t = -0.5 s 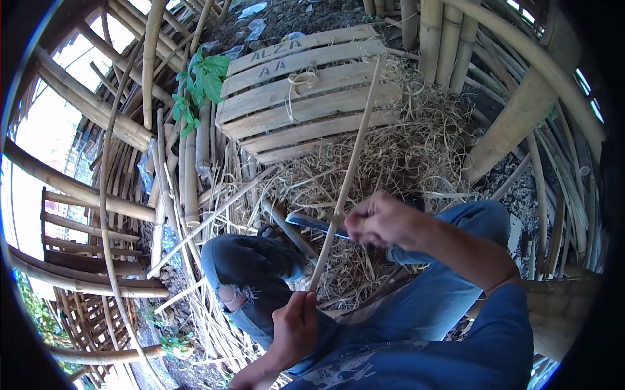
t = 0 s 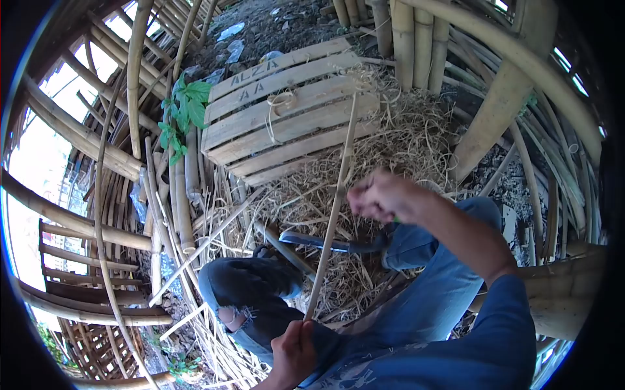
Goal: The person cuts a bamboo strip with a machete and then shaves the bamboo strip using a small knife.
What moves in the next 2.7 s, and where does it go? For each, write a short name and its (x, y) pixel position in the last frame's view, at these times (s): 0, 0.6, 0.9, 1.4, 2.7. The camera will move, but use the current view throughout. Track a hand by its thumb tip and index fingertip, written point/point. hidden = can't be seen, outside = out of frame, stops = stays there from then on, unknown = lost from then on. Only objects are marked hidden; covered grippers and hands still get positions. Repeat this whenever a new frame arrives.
long thin bamboo strip: (336, 208) (342, 230) (344, 236) (321, 212) (315, 201)
small green-handled knife: (379, 212) (401, 183) (409, 168) (408, 167) (361, 235)
left hand: (308, 325)/(310, 329) (305, 345)/(305, 350) (307, 348)/(306, 353) (297, 322)/(302, 333) (309, 297)/(320, 310)
right hand: (352, 198)/(360, 210) (372, 161)/(378, 170) (375, 146)/(381, 154) (384, 126)/(388, 144) (324, 228)/(342, 228)

